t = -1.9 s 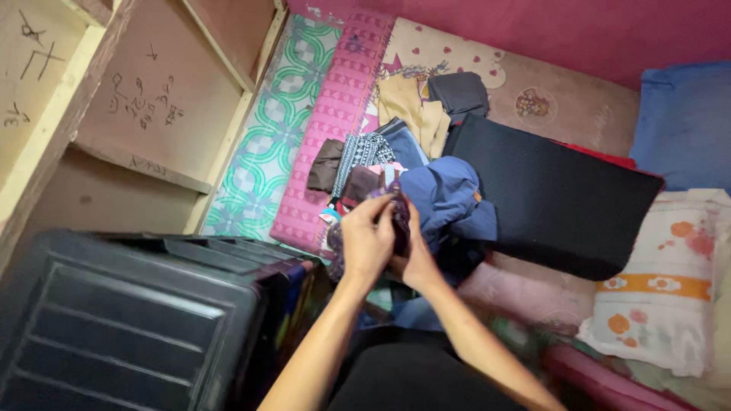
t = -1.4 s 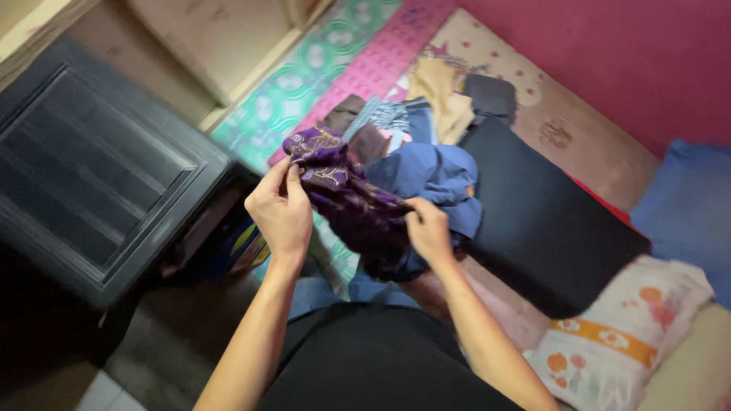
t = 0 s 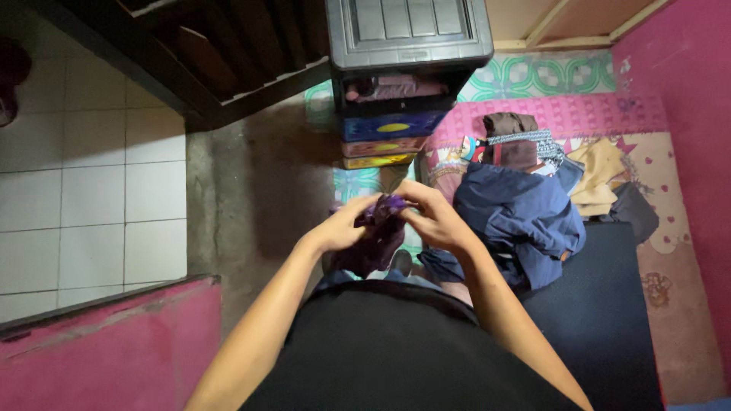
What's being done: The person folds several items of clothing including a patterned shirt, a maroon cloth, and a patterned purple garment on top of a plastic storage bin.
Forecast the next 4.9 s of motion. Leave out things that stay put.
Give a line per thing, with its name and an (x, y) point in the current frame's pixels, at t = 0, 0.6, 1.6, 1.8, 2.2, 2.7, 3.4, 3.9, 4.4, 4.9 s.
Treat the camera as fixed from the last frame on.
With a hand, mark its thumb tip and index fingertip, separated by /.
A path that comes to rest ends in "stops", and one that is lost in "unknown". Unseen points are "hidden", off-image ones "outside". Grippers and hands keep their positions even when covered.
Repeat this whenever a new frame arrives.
purple patterned garment: (375, 234) (458, 226) (332, 176) (315, 171) (314, 171) (339, 165) (396, 188) (356, 160) (349, 58) outside
left hand: (370, 227)/(378, 201) (402, 203)/(409, 198) (271, 166)/(276, 146) (252, 152)/(254, 138) (236, 154)/(239, 143) (248, 171)/(255, 157) (324, 198)/(328, 196) (263, 89)/(264, 92) outside outside
right hand: (396, 217)/(394, 209) (498, 241)/(495, 202) (376, 131)/(371, 129) (360, 152)/(375, 155) (374, 158)/(376, 146) (416, 135)/(415, 130) (452, 205)/(460, 204) (456, 125)/(455, 129) (458, 49)/(455, 42) outside

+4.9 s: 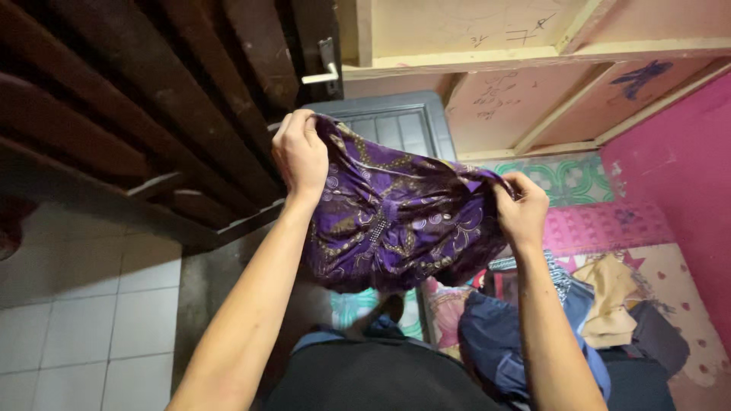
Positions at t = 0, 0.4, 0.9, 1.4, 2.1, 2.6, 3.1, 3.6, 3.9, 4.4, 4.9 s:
purple patterned garment: (400, 211) (393, 195) (382, 186) (412, 184) (387, 164) (373, 171) (382, 170) (384, 170) (363, 175) (364, 177) (385, 173)
left hand: (311, 115)/(313, 113) (372, 115)/(368, 92) (423, 199)/(429, 170) (450, 201)/(456, 172) (434, 184)/(429, 171) (425, 177)/(427, 156) (370, 192)/(372, 181) (338, 214)/(342, 197) (340, 209)/(352, 193) (334, 231)/(334, 219) (302, 204)/(301, 200)
right hand: (495, 181)/(498, 182) (486, 156)/(492, 154) (468, 188)/(466, 187) (508, 195)/(504, 192) (462, 182)/(445, 168) (439, 177)/(428, 165) (454, 145)/(457, 140) (454, 158)/(449, 142) (441, 188)/(422, 168) (433, 195)/(438, 188) (464, 163)/(471, 162)

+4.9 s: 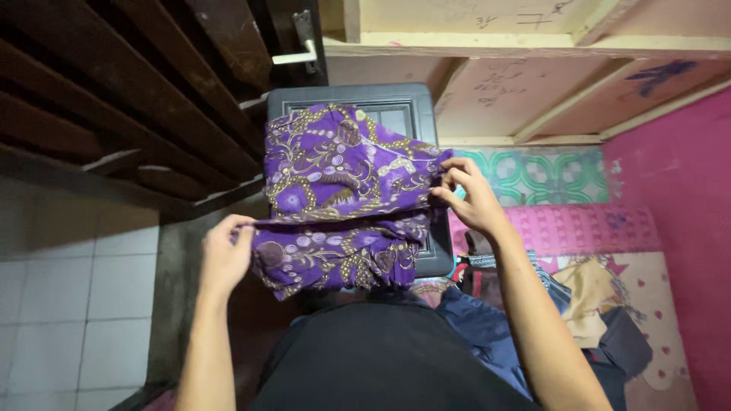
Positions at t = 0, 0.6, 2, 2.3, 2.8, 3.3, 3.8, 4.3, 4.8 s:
purple patterned garment: (346, 196) (349, 206) (313, 195) (318, 197) (301, 214) (291, 219) (295, 248) (339, 278) (346, 275)
left hand: (253, 227)/(253, 221) (248, 233)/(236, 221) (278, 248)/(262, 203) (250, 230)/(241, 197) (227, 190)/(226, 166) (202, 225)/(201, 219) (242, 251)/(242, 249) (297, 251)/(290, 250) (316, 253)/(325, 234)
right hand: (436, 192)/(445, 189) (435, 176)/(446, 167) (320, 213)/(335, 179) (324, 213)/(338, 179) (316, 225)/(327, 195) (205, 246)/(212, 230) (214, 291)/(282, 270) (336, 382)/(351, 365) (400, 353)/(401, 356)

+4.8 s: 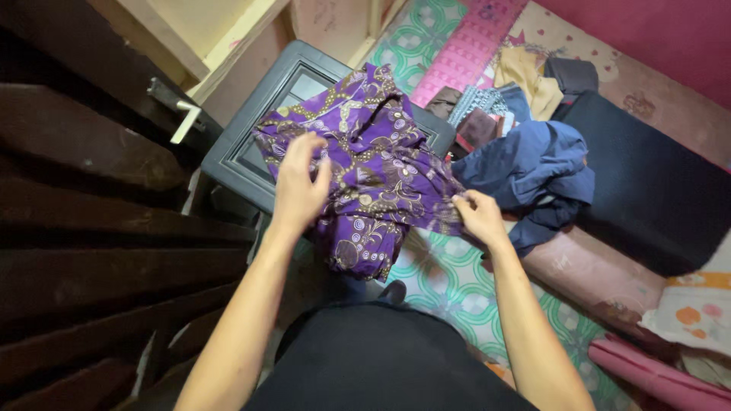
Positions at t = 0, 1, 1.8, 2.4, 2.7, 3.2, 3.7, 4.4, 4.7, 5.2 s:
purple patterned garment: (365, 171) (360, 142) (334, 130) (306, 154) (328, 164) (303, 154) (105, 9) (242, 110) (251, 108) (246, 117)
left hand: (327, 164)/(319, 143) (372, 220)/(356, 189) (439, 173)/(407, 155) (377, 196)/(372, 191) (380, 232)/(373, 224) (258, 222)/(252, 212) (43, 119)/(39, 98) (282, 226)/(241, 189) (243, 239)/(231, 221) (278, 228)/(223, 202)
right hand: (456, 196)/(458, 199) (458, 153)/(454, 149) (427, 83)/(405, 49) (371, 74)/(356, 80) (384, 88)/(369, 92) (319, 72)/(307, 71) outside (369, 87)/(351, 78) (374, 78)/(362, 73) (352, 92)/(332, 82)

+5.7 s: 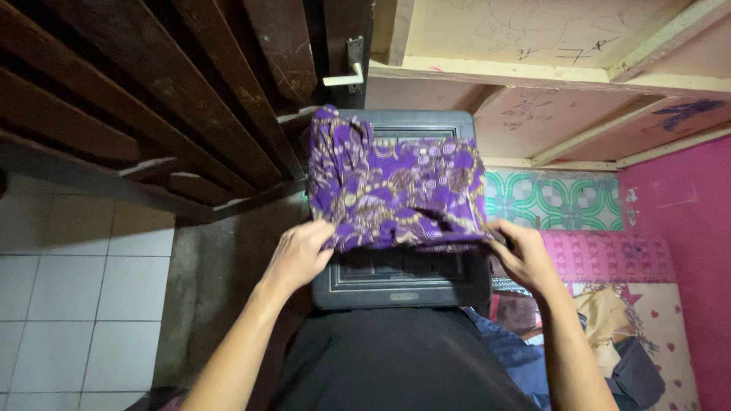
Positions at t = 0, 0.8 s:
purple patterned garment: (396, 192) (406, 218)
left hand: (330, 248)/(329, 230) (349, 213)/(342, 169)
right hand: (486, 240)/(484, 233) (476, 207)/(499, 186)

